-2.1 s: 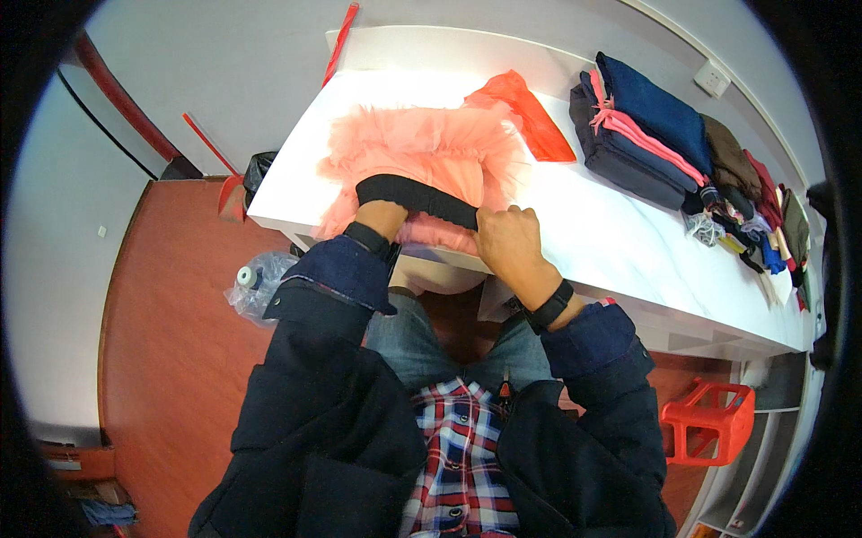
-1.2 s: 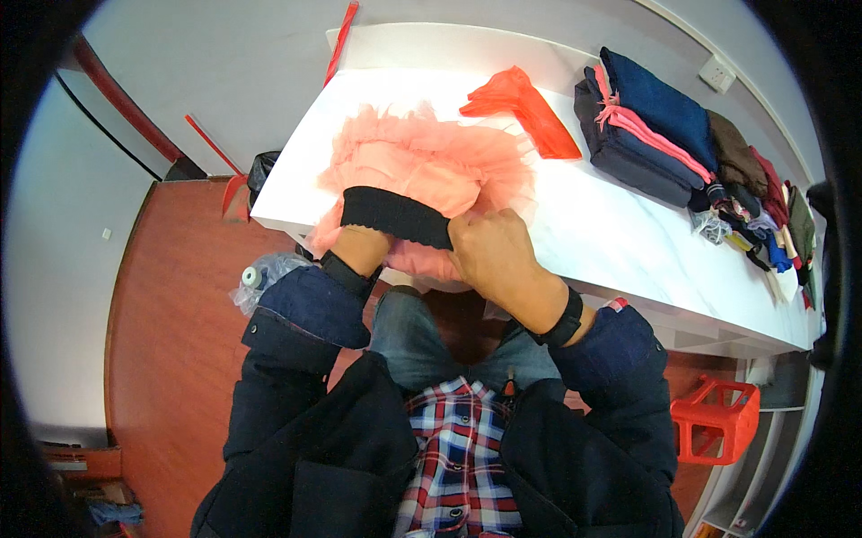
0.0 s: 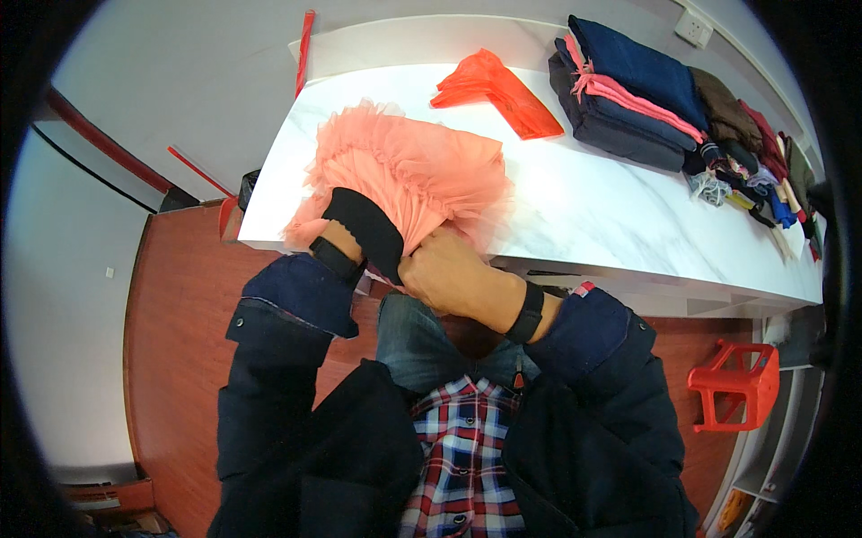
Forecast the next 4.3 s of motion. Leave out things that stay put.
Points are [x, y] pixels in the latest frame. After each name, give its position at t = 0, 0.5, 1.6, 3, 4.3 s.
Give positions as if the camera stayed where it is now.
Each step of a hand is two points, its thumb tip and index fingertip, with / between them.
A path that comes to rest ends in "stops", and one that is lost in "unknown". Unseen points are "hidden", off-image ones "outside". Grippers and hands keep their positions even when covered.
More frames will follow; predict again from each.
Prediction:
peach tulle skirt with black waistband: [401, 182] [400, 186] [387, 192] [410, 195] [455, 175]
left hand: [400, 231]/[397, 219] [397, 243]/[395, 233] [373, 208]/[375, 201] [412, 265]/[411, 228] [345, 178]/[332, 158]
right hand: [416, 284]/[421, 275] [412, 282]/[433, 272] [475, 221]/[480, 217] [516, 188]/[520, 186] [568, 142]/[544, 131]

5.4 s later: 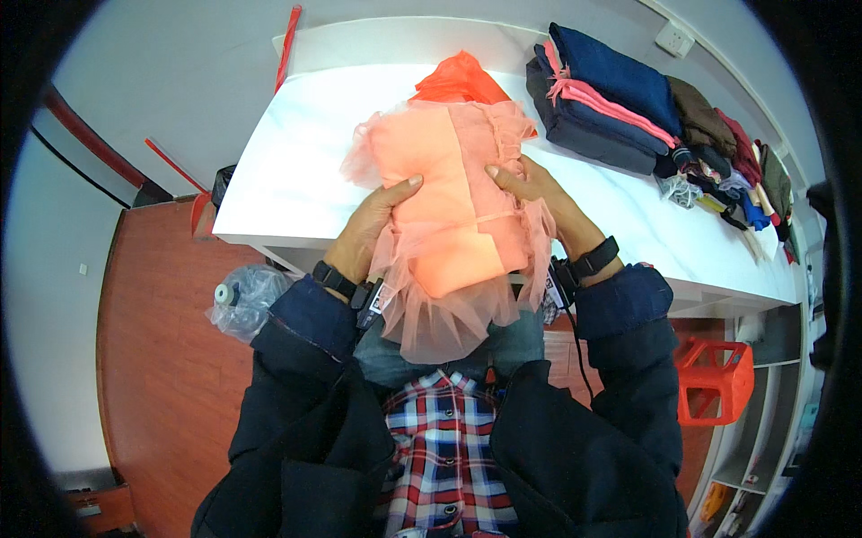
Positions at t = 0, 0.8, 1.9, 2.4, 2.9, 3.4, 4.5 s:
peach tulle skirt with black waistband: [450, 208] [416, 185] [404, 211] [399, 214] [429, 169] [414, 155] [409, 145]
left hand: [417, 175]/[430, 171] [343, 253]/[373, 191] [392, 135]/[385, 128] [432, 134]/[444, 125] [458, 209]/[457, 177] [448, 211]/[452, 201] [372, 168]/[367, 177]
right hand: [488, 166]/[491, 160] [548, 207]/[547, 195] [457, 156]/[465, 149] [443, 230]/[435, 224] [492, 244]/[485, 225] [443, 236]/[435, 226] [400, 162]/[407, 158]

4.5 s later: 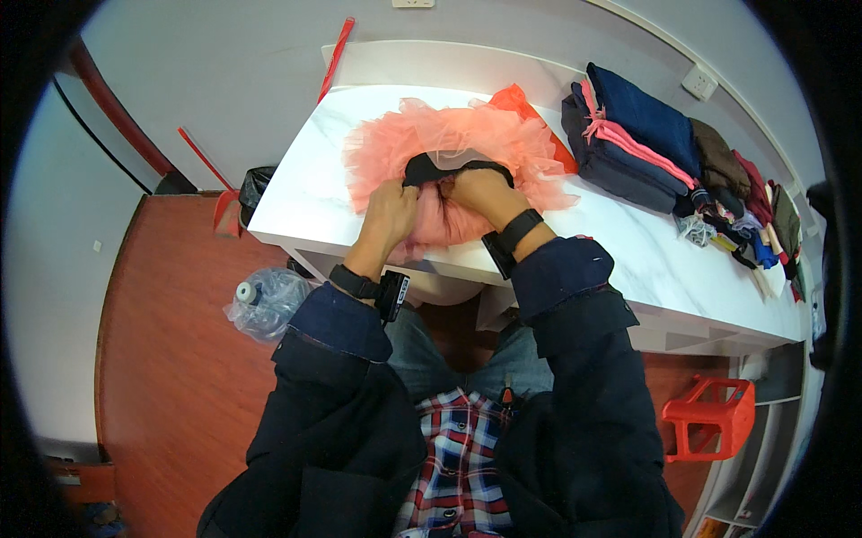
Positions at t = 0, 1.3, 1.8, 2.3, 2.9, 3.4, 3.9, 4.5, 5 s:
peach tulle skirt with black waistband: [451, 168] [423, 184] [419, 180] [423, 198] [426, 196] [436, 195] [432, 195] [438, 205] [437, 208]
left hand: [415, 187]/[408, 195] [480, 168]/[466, 156] [531, 217]/[524, 215] [480, 165]/[471, 143] [431, 199]/[398, 152] [434, 200]/[398, 149] [426, 245]/[430, 204] [416, 256]/[433, 228] [417, 275]/[425, 236]
right hand: [441, 184]/[447, 180] [430, 194]/[427, 195] [444, 233]/[436, 230] [449, 170]/[442, 164] [438, 181]/[435, 178] [471, 227]/[476, 224] [507, 238]/[499, 223] [461, 202]/[466, 174] [464, 203]/[470, 158]

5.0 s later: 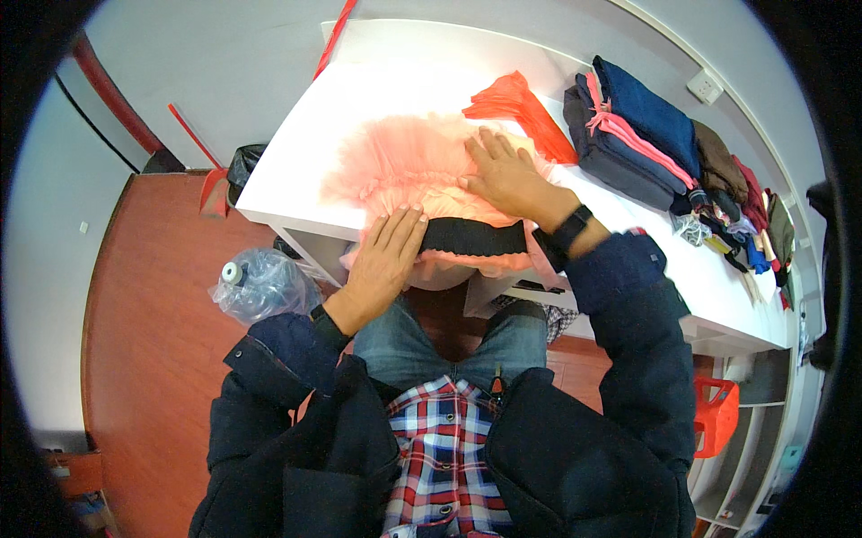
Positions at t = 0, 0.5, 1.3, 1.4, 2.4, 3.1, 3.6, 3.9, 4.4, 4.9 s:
peach tulle skirt with black waistband: [434, 191] [476, 186] [488, 229] [485, 229] [469, 204] [443, 207] [437, 202] [433, 201] [415, 172] [362, 118]
left hand: [410, 259]/[420, 219] [445, 143]/[463, 85] [453, 210]/[441, 197] [448, 195]/[425, 179] [447, 166]/[429, 156] [445, 187]/[433, 150] [448, 182]/[423, 143] [432, 179]/[409, 134] [423, 223]/[446, 168] [364, 145]/[375, 105]
right hand: [462, 186]/[470, 142] [520, 173]/[523, 134] [556, 217]/[552, 208] [551, 220]/[550, 208] [488, 278]/[508, 223] [465, 203]/[467, 169] [453, 213]/[458, 173] [460, 217]/[464, 168] [472, 246]/[472, 191] [395, 352]/[386, 335]

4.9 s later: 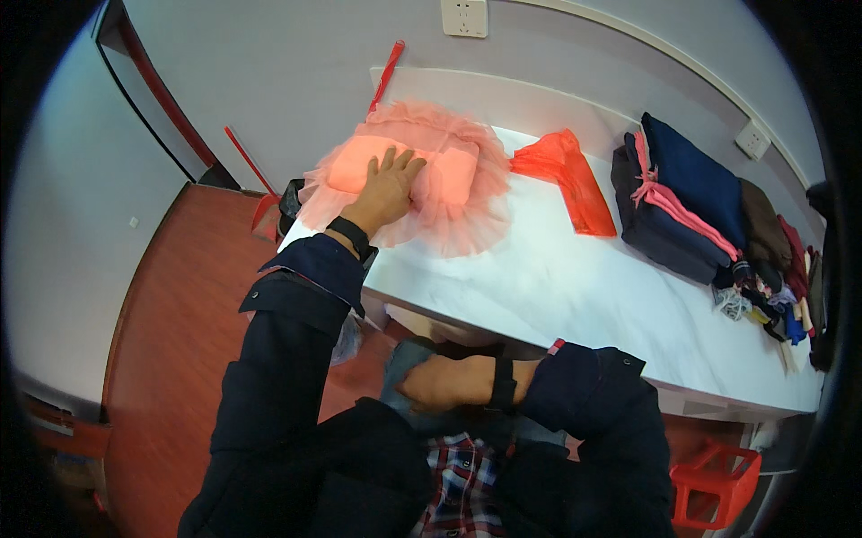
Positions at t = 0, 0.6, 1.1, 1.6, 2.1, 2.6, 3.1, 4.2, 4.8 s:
peach tulle skirt with black waistband: [408, 175] [418, 152] [419, 145] stops
red plastic bag: [568, 175] [568, 175] [573, 180] [543, 185] [521, 237] [532, 245] [541, 259] [530, 280] [530, 280]
stack of folded navy, pink and gray clothes: [677, 199] [677, 199] [677, 199] [677, 199] [677, 199] [677, 199] [677, 199] [678, 204] [596, 164]
left hand: [409, 202]/[422, 162] [392, 171]/[413, 136] [533, 177]/[539, 146] [479, 149]/[476, 144] [447, 252]/[446, 227] [492, 271]/[479, 229] [474, 347]/[476, 300] [638, 197]/[619, 193] [516, 163]/[512, 159]
right hand: [416, 411]/[410, 392] [414, 388]/[418, 380] [403, 382]/[410, 374] [404, 374]/[410, 363] [449, 382]/[446, 365] [488, 437]/[485, 417] [487, 439]/[485, 416] [679, 252]/[687, 256] [593, 243]/[614, 228]

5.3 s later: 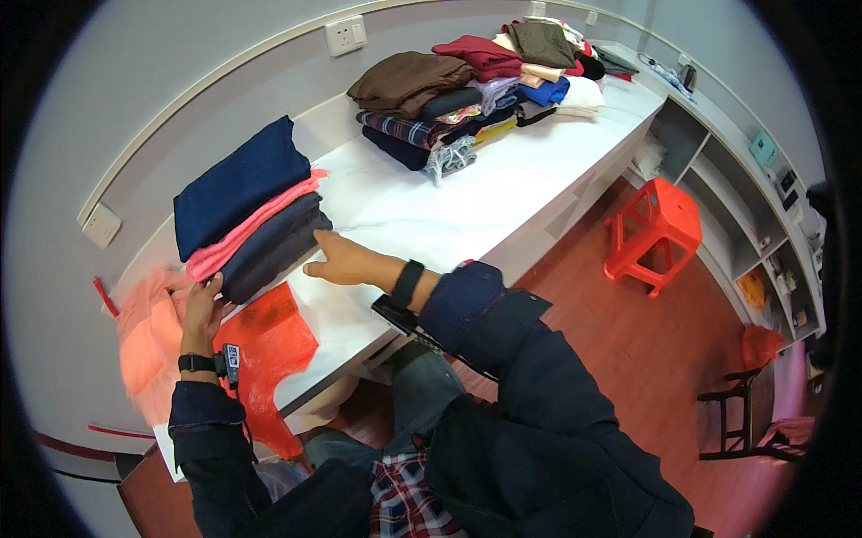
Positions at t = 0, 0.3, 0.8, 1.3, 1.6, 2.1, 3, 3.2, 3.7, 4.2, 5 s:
peach tulle skirt with black waistband: [151, 343] [151, 343] [151, 343] [151, 343] [151, 343] [151, 343] [151, 343] [151, 343] [151, 343] [151, 343] [173, 333]
red plastic bag: [265, 350] [265, 350] [265, 350] [265, 350] [265, 350] [265, 350] [252, 377] [207, 365] [117, 322] [227, 349] [265, 373]
stack of folded navy, pink and gray clothes: [250, 213] [272, 196] [264, 197] [240, 209] [224, 217] [254, 222] [277, 189] stops
gray cloth with yellow underside: hidden hidden hidden [531, 429] [525, 437] [492, 377] [345, 304] [344, 310] [340, 306] [345, 304] [358, 355]
left hand: [219, 272]/[216, 263] [226, 247]/[231, 244] [215, 244]/[225, 247] [193, 256]/[199, 260] [178, 264]/[183, 267] [212, 267]/[217, 266] [236, 404]/[235, 397] [163, 379]/[158, 365] [72, 343]/[69, 331] [166, 361]/[162, 344] [131, 361]/[140, 373]
right hand: [306, 273]/[311, 237] [471, 350]/[456, 338] [524, 407]/[525, 417] [531, 421]/[531, 424] [520, 420]/[520, 423] [504, 366]/[507, 369] [367, 241]/[368, 229] [364, 288]/[364, 259] [357, 309]/[353, 280] [354, 310]/[351, 280] [179, 299]/[200, 295]

